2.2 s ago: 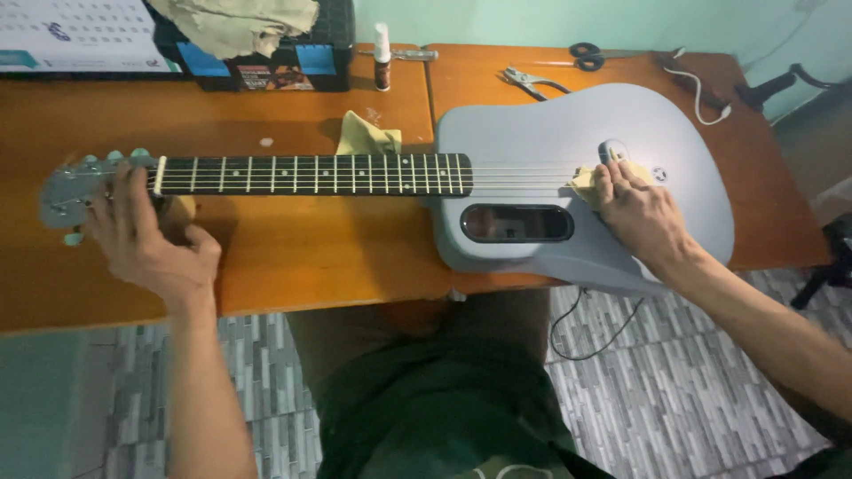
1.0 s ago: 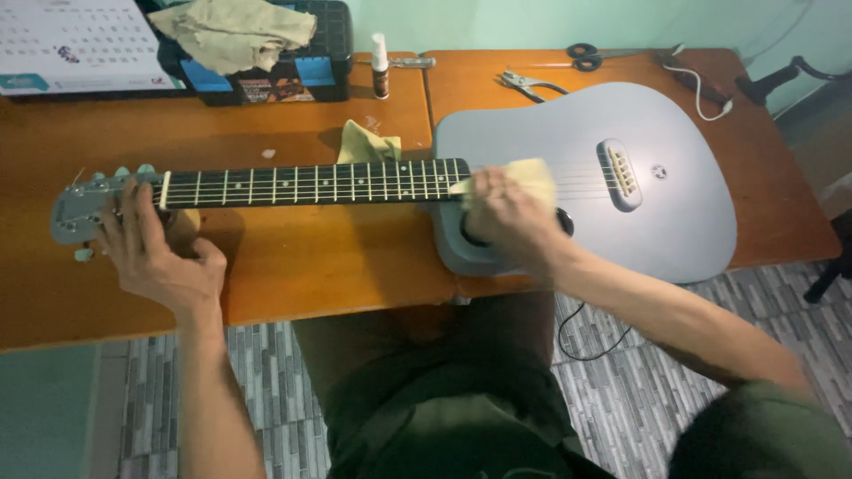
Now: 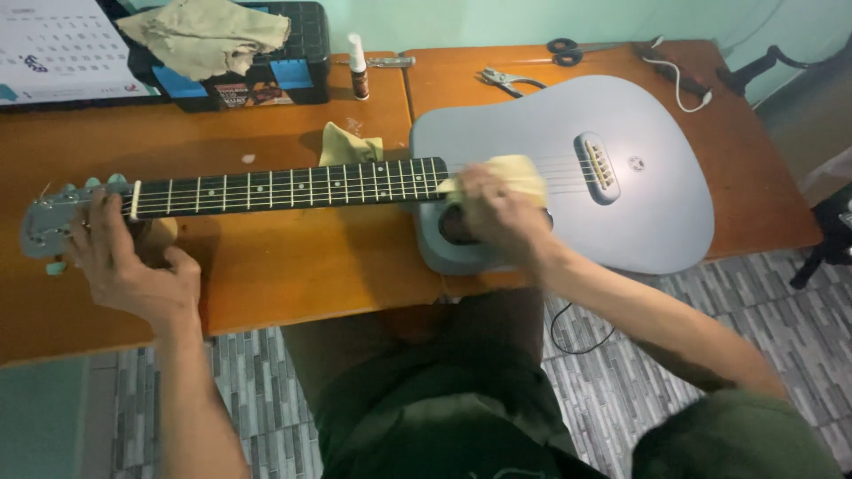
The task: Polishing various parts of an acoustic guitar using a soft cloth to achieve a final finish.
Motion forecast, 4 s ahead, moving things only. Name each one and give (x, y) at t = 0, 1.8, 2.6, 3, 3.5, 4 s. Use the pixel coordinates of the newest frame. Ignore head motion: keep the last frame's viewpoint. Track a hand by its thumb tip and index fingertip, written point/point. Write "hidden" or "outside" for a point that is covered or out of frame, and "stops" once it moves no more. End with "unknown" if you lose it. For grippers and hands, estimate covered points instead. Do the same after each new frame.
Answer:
yellow polishing cloth: (511, 178) (557, 174) (405, 194) (348, 196) (196, 205) (440, 190)
left hand: (171, 255)/(117, 199) (162, 257)/(110, 201) (151, 250)/(103, 202) (154, 254)/(99, 203) (146, 245)/(104, 194) (154, 259)/(101, 204)
right hand: (485, 204)/(465, 174) (568, 192)/(557, 171) (411, 136)/(402, 98) (362, 253)/(330, 181) (243, 252)/(204, 184) (456, 247)/(419, 177)

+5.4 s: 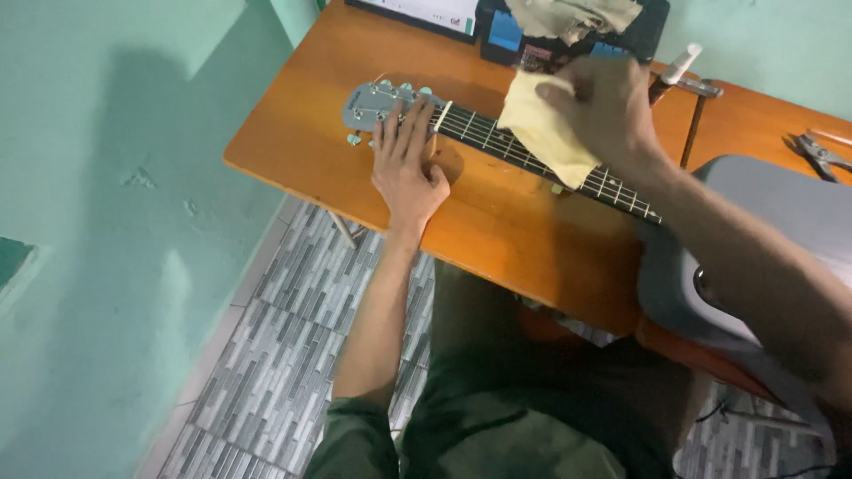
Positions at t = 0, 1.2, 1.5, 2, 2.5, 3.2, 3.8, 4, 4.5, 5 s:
yellow polishing cloth: (543, 124) (516, 151) (716, 223) (449, 125) (639, 209) (506, 157) (659, 229) (550, 172) (600, 206) (668, 199)
right hand: (542, 88)/(555, 97) (515, 205)/(536, 134) (707, 283)/(723, 206) (452, 175)/(449, 111) (664, 261)/(624, 203) (530, 208)/(506, 150) (626, 160)/(620, 141) (512, 113)/(538, 75) (553, 135)/(558, 122) (648, 232)/(664, 173)

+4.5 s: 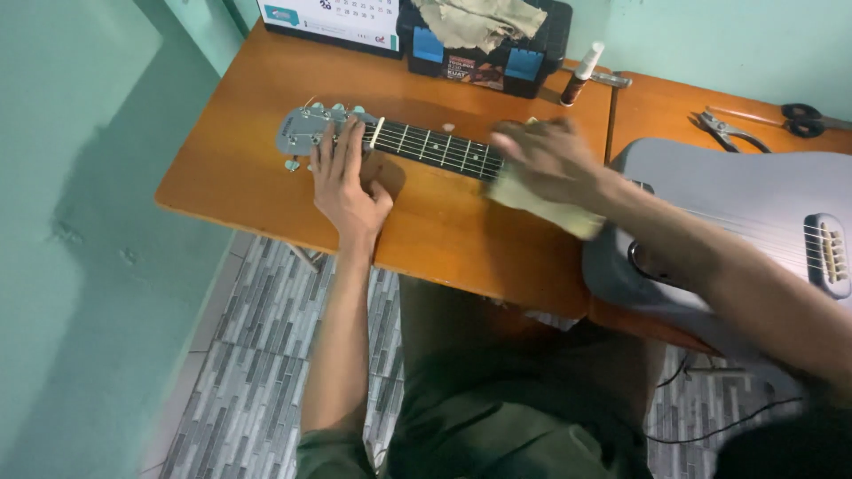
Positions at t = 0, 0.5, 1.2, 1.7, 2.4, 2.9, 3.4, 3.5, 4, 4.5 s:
yellow polishing cloth: (543, 200) (602, 186) (441, 152) (481, 161) (497, 163) (574, 182) (631, 187) (604, 182) (545, 177) (584, 186)
right hand: (488, 139)/(492, 125) (587, 218)/(593, 162) (444, 175)/(449, 127) (479, 184)/(483, 135) (491, 188)/(500, 135) (566, 206)/(563, 154) (620, 233)/(617, 201) (594, 227)/(590, 194) (550, 205)/(542, 191) (554, 200)/(555, 161)

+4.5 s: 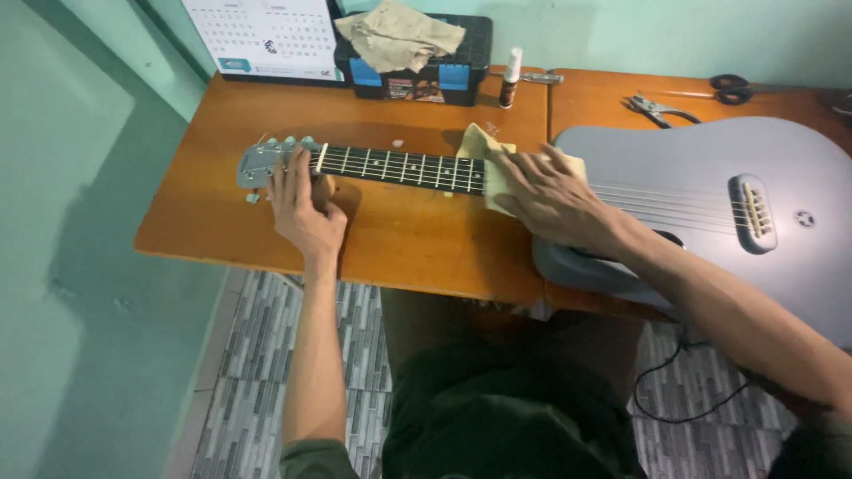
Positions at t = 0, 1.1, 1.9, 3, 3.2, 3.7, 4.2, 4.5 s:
yellow polishing cloth: (519, 181) (650, 134) (714, 157) (734, 132) (595, 151) (684, 164) (720, 154) (709, 159)
left hand: (318, 204)/(306, 151) (284, 203)/(259, 169) (258, 194)/(227, 170) (264, 197)/(238, 168) (265, 200)/(240, 168) (270, 196)/(249, 168) (276, 196)/(263, 163) (274, 196)/(261, 163)
right hand: (492, 198)/(491, 162) (651, 124)/(660, 152) (736, 168)/(695, 158) (736, 144)/(730, 121) (620, 170)/(592, 143) (721, 173)/(689, 144) (738, 173)/(722, 166) (759, 160)/(713, 136)

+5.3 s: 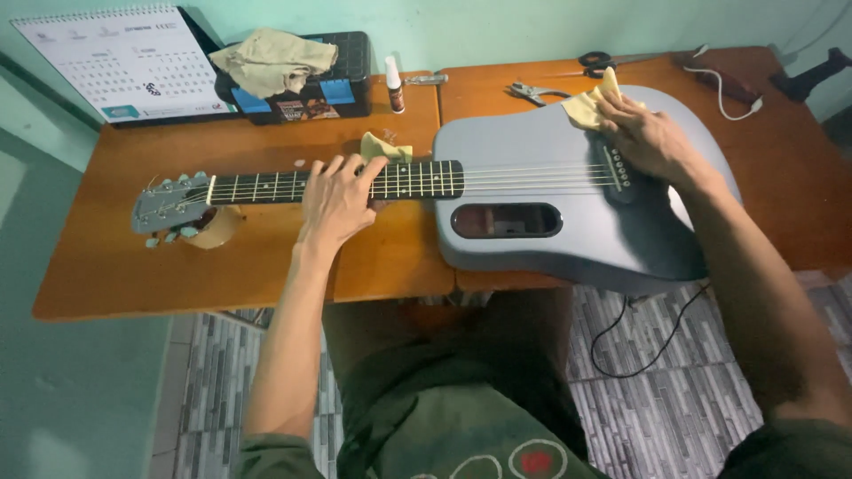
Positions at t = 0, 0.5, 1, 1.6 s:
yellow polishing cloth: (595, 105) (523, 127) (427, 130) (326, 18)
crumpled yellow cloth: (383, 148) (383, 148) (383, 148) (326, 36)
left hand: (365, 203)/(383, 155) (345, 202)/(341, 186) (394, 201)/(384, 212) (380, 221)/(375, 197)
right hand: (608, 127)/(594, 104) (528, 108)/(533, 98) (428, 117)/(416, 97) (341, 28)/(319, 8)

